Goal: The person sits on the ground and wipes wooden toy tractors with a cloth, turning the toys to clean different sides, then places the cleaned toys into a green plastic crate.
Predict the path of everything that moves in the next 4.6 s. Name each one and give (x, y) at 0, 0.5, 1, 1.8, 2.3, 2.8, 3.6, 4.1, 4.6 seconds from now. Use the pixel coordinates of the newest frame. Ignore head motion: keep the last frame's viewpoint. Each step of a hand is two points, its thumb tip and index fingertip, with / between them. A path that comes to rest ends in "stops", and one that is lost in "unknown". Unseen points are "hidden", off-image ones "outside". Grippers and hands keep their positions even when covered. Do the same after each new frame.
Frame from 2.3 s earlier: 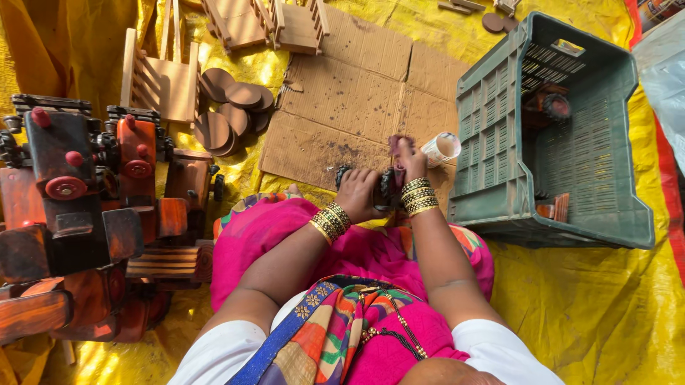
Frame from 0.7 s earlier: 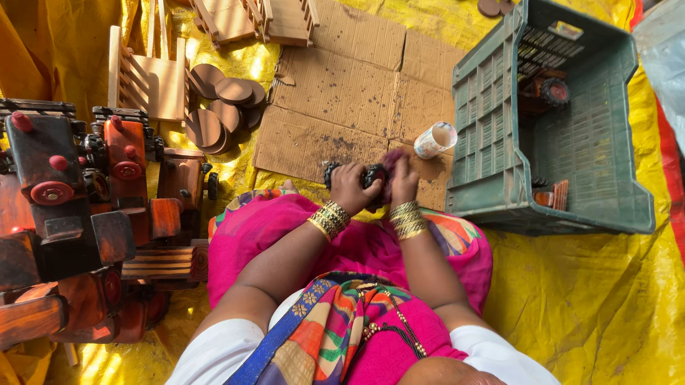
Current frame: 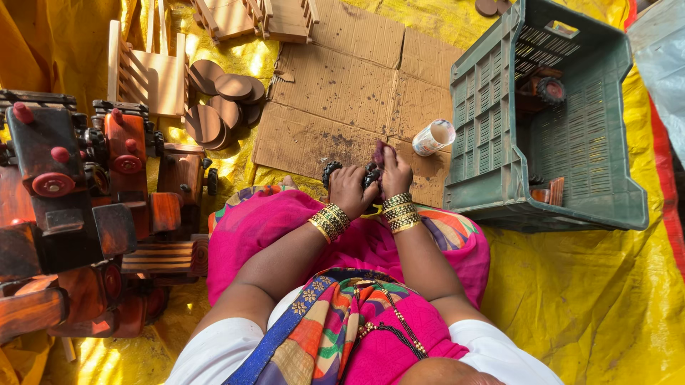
maroon wiping cloth: (380, 156) (387, 168) (430, 166) (396, 174) (382, 187) (381, 179) (378, 168) (366, 160) (411, 157)
left hand: (375, 184)/(365, 177) (380, 185)/(369, 177) (381, 181)/(372, 171) (375, 174)/(364, 170) (369, 173)/(358, 171) (369, 175)/(357, 175) (376, 179)/(368, 180) (375, 171)/(362, 177) (388, 206)/(378, 182)
right hand: (387, 147)/(379, 154) (399, 158)/(384, 161) (448, 148)/(434, 146) (413, 159)/(404, 159) (383, 181)/(376, 179) (380, 177)/(378, 169) (389, 164)/(387, 175) (383, 160)/(381, 161) (427, 148)/(415, 151)

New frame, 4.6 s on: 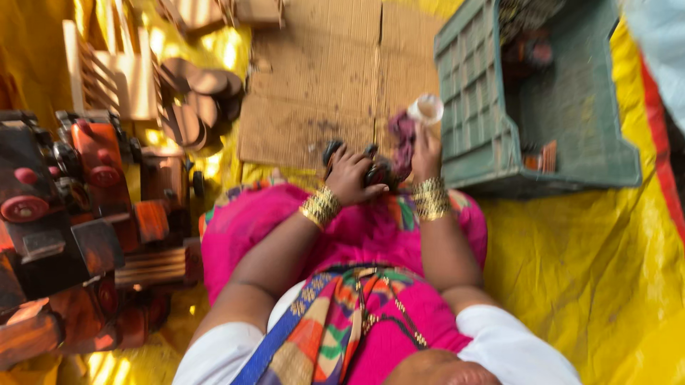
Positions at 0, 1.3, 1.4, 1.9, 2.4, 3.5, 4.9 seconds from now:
dark wooden toy tractor: (370, 171) (352, 167) (348, 166) (352, 162) (356, 163) (354, 175) (355, 169)
maroon wiping cloth: (401, 137) (358, 161) (359, 163) (352, 153) (350, 155) (362, 149) (341, 158)
left hand: (383, 190)/(370, 167) (358, 168)/(345, 159) (354, 165)/(340, 160) (339, 149)/(329, 151) (341, 154)/(331, 156) (349, 165)/(346, 169) (327, 153)/(325, 167)
right hand: (417, 126)/(406, 131) (366, 154)/(357, 159) (366, 151)/(359, 160) (352, 157)/(350, 158) (345, 168)/(348, 170) (367, 154)/(366, 162) (347, 160)/(349, 162)

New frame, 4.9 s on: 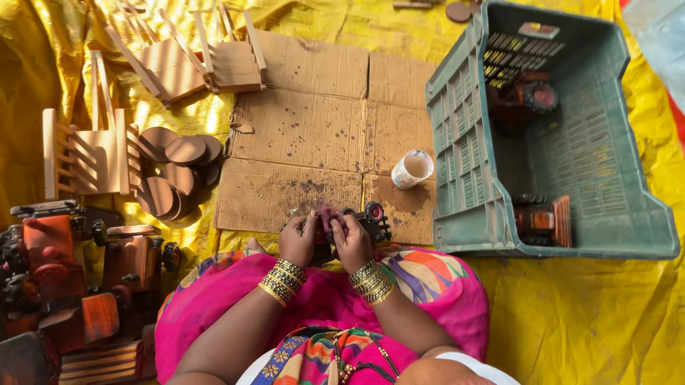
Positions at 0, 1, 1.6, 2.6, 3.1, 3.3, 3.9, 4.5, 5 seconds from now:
dark wooden toy tractor: (345, 229) (347, 231) (352, 226) (360, 226) (353, 222) (357, 222) (349, 224) (352, 220) (347, 225)
maroon wiping cloth: (329, 219) (336, 212) (339, 227) (349, 204) (376, 228) (430, 216) (386, 202) (341, 234) (358, 191)
left hand: (314, 214)/(314, 226) (321, 220)/(322, 225) (323, 207)/(326, 217) (341, 208)/(341, 213) (334, 198)/(330, 207) (320, 194)/(320, 204) (333, 211)/(326, 206) (329, 208)/(324, 204) (336, 217)/(323, 205)
right hand: (335, 221)/(338, 222) (348, 212)/(348, 204) (346, 234)/(347, 230) (348, 210)/(355, 209) (384, 214)/(383, 214) (466, 207)/(454, 200) (387, 217)/(393, 204) (353, 248)/(344, 243) (359, 188)/(367, 184)

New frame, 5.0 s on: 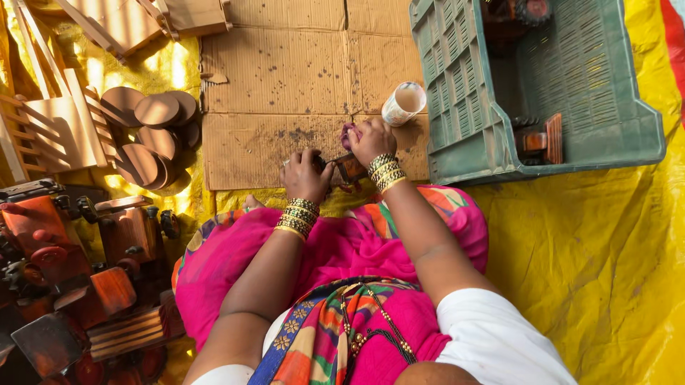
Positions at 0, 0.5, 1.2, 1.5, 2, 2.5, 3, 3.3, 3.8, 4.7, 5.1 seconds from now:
dark wooden toy tractor: (342, 171) (350, 166) (357, 164) (356, 167) (353, 171) (358, 167) (351, 172) (356, 165) (355, 170) (346, 160) (340, 153)
maroon wiping cloth: (349, 136) (355, 129) (363, 136) (373, 129) (360, 147) (375, 126) (360, 147) (369, 125) (369, 133) hidden hidden
left hand: (331, 165)/(316, 154) (335, 165)/(321, 153) (343, 163)/(329, 152) (343, 163)/(330, 153) (344, 169)/(333, 158) (345, 167)/(333, 157) (342, 164)/(330, 154) (340, 167)/(330, 156) (344, 170)/(333, 160) (334, 160)/(322, 148) (351, 186)/(346, 158)
right hand: (350, 132)/(358, 127) (370, 113)/(363, 108) (359, 103)/(365, 123) (376, 85)/(382, 107) (350, 124)/(363, 128) (379, 90)/(381, 107) (354, 111)/(362, 111) (370, 91)/(367, 87) (359, 124)/(364, 125) (353, 103)/(354, 113) (350, 96)/(349, 106)

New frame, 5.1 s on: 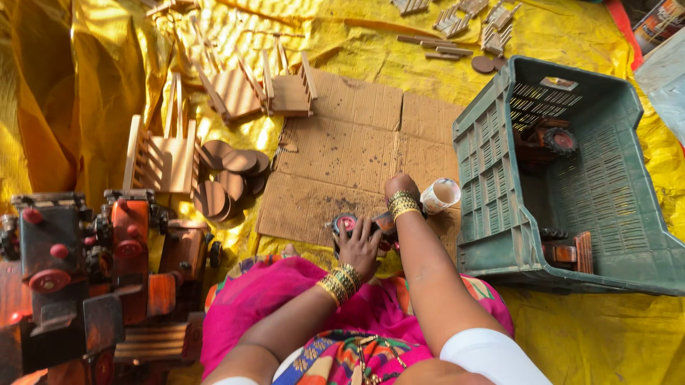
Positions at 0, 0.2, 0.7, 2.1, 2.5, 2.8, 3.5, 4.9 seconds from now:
dark wooden toy tractor: (374, 227) (375, 225) (383, 227) (386, 234) (389, 233) (389, 236) (385, 240) (384, 238)
left hand: (378, 260)/(378, 232) (371, 247)/(375, 224) (379, 242)/(386, 222) (377, 257)/(380, 252) (378, 256)/(382, 248) (382, 258)/(383, 252) (378, 260)/(382, 253) (379, 265)/(381, 251)
right hand: (391, 180)/(389, 188) (392, 179)/(390, 187) (400, 175)/(397, 181) (398, 183)/(399, 185) (394, 191)/(399, 197) (399, 180)/(401, 187) (393, 197)/(395, 195) (417, 177)/(415, 180)

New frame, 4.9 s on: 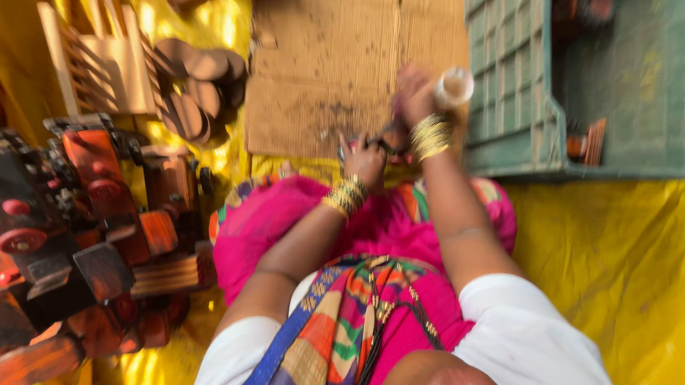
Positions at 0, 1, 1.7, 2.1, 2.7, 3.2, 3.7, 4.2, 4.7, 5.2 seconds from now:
dark wooden toy tractor: (383, 144) (382, 141) (390, 133) (385, 131) (380, 123) (364, 127) (357, 121) (349, 122) (366, 129) (364, 135)
maroon wiping cloth: (397, 107) (398, 104) (381, 130) (375, 116) (431, 146) (430, 148) (414, 145) (420, 144) (405, 143) (352, 113)
left hand: (379, 173)/(380, 158) (383, 161)/(382, 153) (382, 170)/(381, 159) (376, 162)/(379, 153) (367, 156)/(368, 148) (340, 133)/(337, 124) (346, 154)/(348, 135) (346, 141)/(339, 121) (353, 140)/(349, 131) (350, 135)/(346, 131)
right hand: (419, 71)/(417, 75) (384, 118)/(384, 106) (386, 143)/(377, 132) (380, 125)/(369, 116) (439, 152)/(435, 140) (435, 150)/(433, 139) (421, 146)/(417, 137) (427, 146)/(425, 136) (421, 141)/(421, 132) (353, 117)/(349, 108)

